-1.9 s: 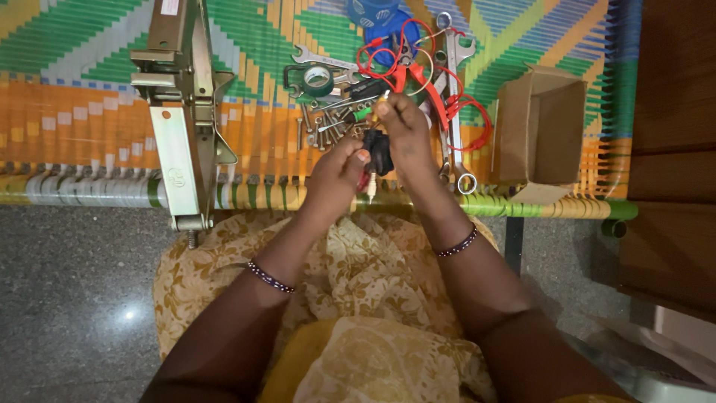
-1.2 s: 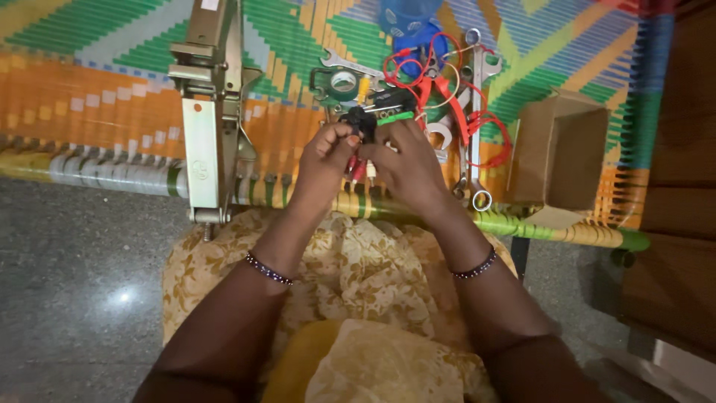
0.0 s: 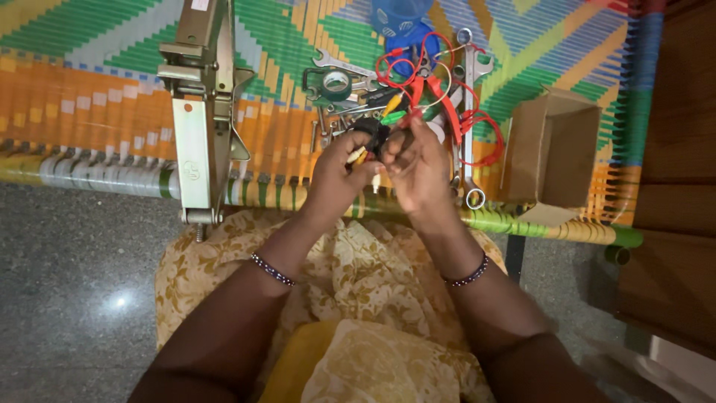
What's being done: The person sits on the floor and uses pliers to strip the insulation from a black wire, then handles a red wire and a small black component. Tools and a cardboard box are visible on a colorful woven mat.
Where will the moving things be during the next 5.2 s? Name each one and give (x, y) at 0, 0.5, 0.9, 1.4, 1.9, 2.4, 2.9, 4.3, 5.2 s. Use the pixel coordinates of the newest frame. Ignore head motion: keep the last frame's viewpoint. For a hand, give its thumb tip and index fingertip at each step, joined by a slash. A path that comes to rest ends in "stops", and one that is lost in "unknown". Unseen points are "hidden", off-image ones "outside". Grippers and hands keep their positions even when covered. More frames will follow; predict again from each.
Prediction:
black cable bundle with coloured plugs: (371, 134) (364, 130) (351, 119) (365, 150) (377, 166) (389, 166) (380, 169) (435, 206) (536, 124)
left hand: (378, 164)/(370, 138) (354, 149)/(356, 141) (345, 140)/(347, 127) (352, 146)/(350, 157) (367, 153)/(358, 172) (378, 162)/(375, 176) (360, 143)/(363, 139) (411, 216)/(398, 159) (350, 168)/(348, 164)
right hand: (420, 117)/(405, 126) (381, 143)/(386, 133) (357, 162)/(360, 144) (357, 159)/(365, 135) (378, 131)/(365, 126) (396, 121)/(389, 127) (379, 167)/(382, 138) (441, 209)/(435, 190) (529, 120)/(534, 129)

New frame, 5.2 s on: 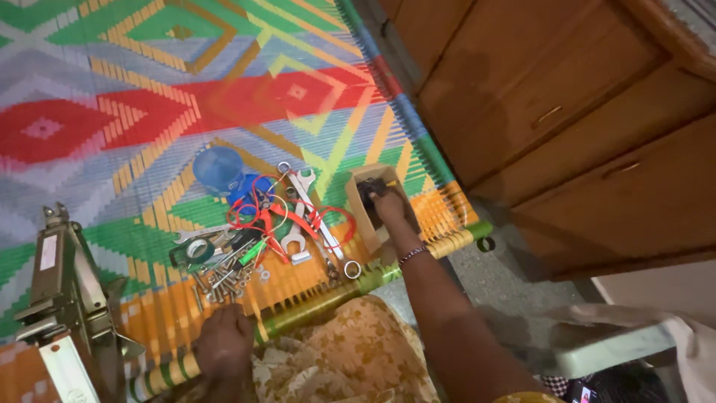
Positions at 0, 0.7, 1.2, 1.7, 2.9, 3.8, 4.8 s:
black cable bundle with coloured plugs: (373, 193) (370, 193) (367, 212) stops
red and white wires: (272, 208) (272, 208) (272, 208) (272, 208) (272, 208) (272, 208) (259, 289)
left hand: (239, 315)/(239, 312) (243, 315)/(238, 314) (244, 331)/(236, 331) (253, 336)/(243, 331) outside outside outside
right hand: (368, 192)/(378, 194) (374, 199)/(380, 183) (373, 211)/(378, 190) (292, 361)/(271, 323) (320, 286)/(312, 276) (269, 278)/(261, 265) outside

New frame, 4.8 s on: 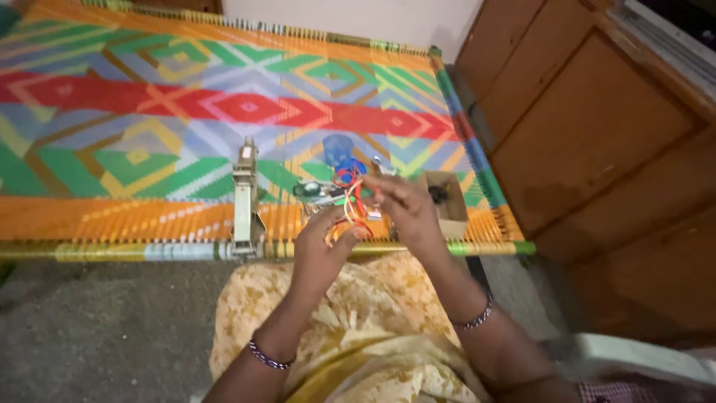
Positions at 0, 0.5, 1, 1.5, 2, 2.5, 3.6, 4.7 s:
red and white wires: (352, 210) (360, 205) (358, 209) (555, 160) (427, 168) (353, 202) (394, 188) (361, 255)
left hand: (359, 231)/(353, 205) (307, 205)/(316, 217) (298, 242)/(298, 245) (219, 218)/(224, 223) (325, 230)/(331, 228) (334, 210)/(342, 210) (253, 241)/(261, 237) (317, 220)/(332, 208)
right hand: (377, 197)/(366, 180) (430, 170)/(413, 152) (435, 175)/(430, 162) (593, 143)/(590, 144) (476, 153)/(455, 148) (375, 209)/(354, 204) (513, 156)/(512, 161) (416, 242)/(416, 239)

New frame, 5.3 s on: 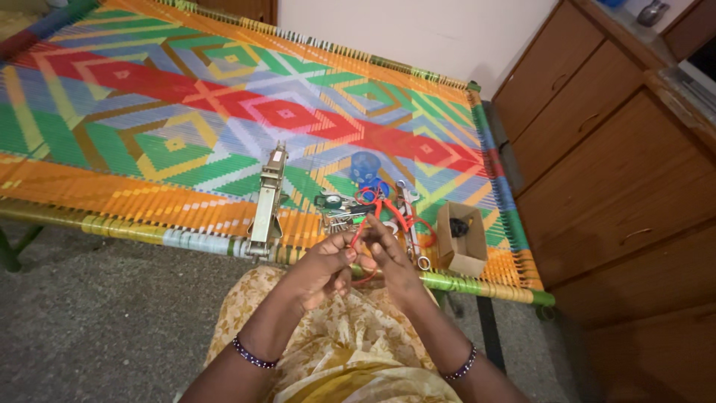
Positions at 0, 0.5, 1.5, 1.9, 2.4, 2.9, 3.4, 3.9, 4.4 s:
red and white wires: (361, 249) (347, 239) (381, 270) (374, 268) (375, 262) (372, 265) (383, 264) (389, 264) (386, 277)
left hand: (353, 248)/(356, 248) (337, 229)/(346, 223) (367, 279)/(383, 266) (366, 272)/(374, 275) (362, 259)/(362, 250) (359, 266)/(363, 264) (371, 266)/(367, 261) (367, 262)/(380, 255) (378, 303)/(371, 292)
right hand: (374, 247)/(371, 221) (357, 298)/(354, 281) (410, 269)/(395, 256) (398, 258)/(380, 242) (385, 255)/(376, 247) (386, 256)/(379, 249) (396, 257)/(386, 248) (407, 254)/(397, 246) (397, 269)/(388, 265)

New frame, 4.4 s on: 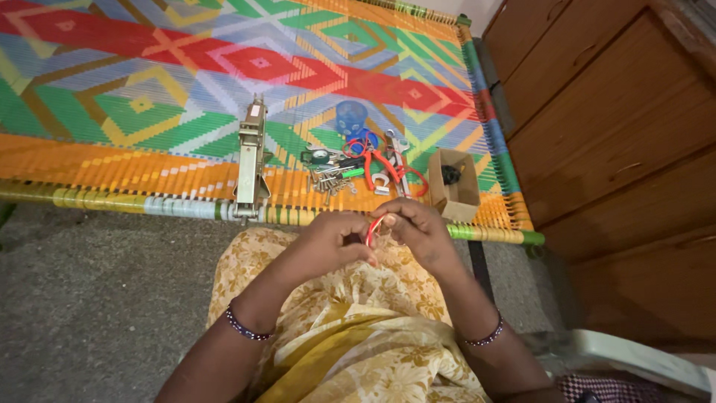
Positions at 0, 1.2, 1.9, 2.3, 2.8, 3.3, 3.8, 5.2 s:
red and white wires: (377, 231) (381, 229) (369, 227) (367, 215) (344, 177) (356, 200) (370, 230) (345, 201)
left hand: (370, 257)/(362, 247) (367, 237)/(371, 238) (357, 229)/(362, 225) (351, 203)/(358, 214) (324, 187)/(337, 170) (353, 210)/(365, 186) (357, 240)/(360, 238) (332, 198)/(345, 168)
right hand: (388, 221)/(378, 218) (389, 215)/(383, 210) (381, 222)/(375, 215) (385, 216)/(380, 193) (388, 223)/(385, 191) (360, 241)/(357, 232) (388, 227)/(383, 218) (363, 247)/(359, 230)

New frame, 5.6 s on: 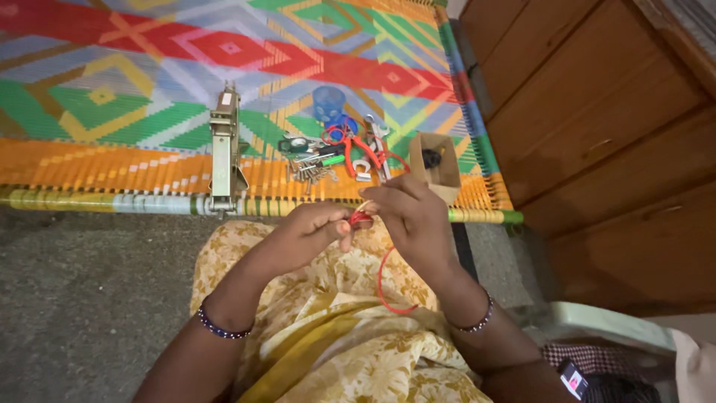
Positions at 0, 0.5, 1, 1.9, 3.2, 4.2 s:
red and white wires: (361, 217) (359, 203) (357, 193) stops
left hand: (350, 224)/(352, 236) (336, 193)/(348, 205) (342, 194)/(338, 178) (331, 192)/(328, 166) (340, 195)/(353, 189) (336, 198)/(348, 185)
right hand: (384, 205)/(372, 191) (371, 202)/(358, 181) (364, 191)/(361, 184) (358, 189)/(350, 180) (375, 182)/(362, 167) (370, 187)/(359, 179)

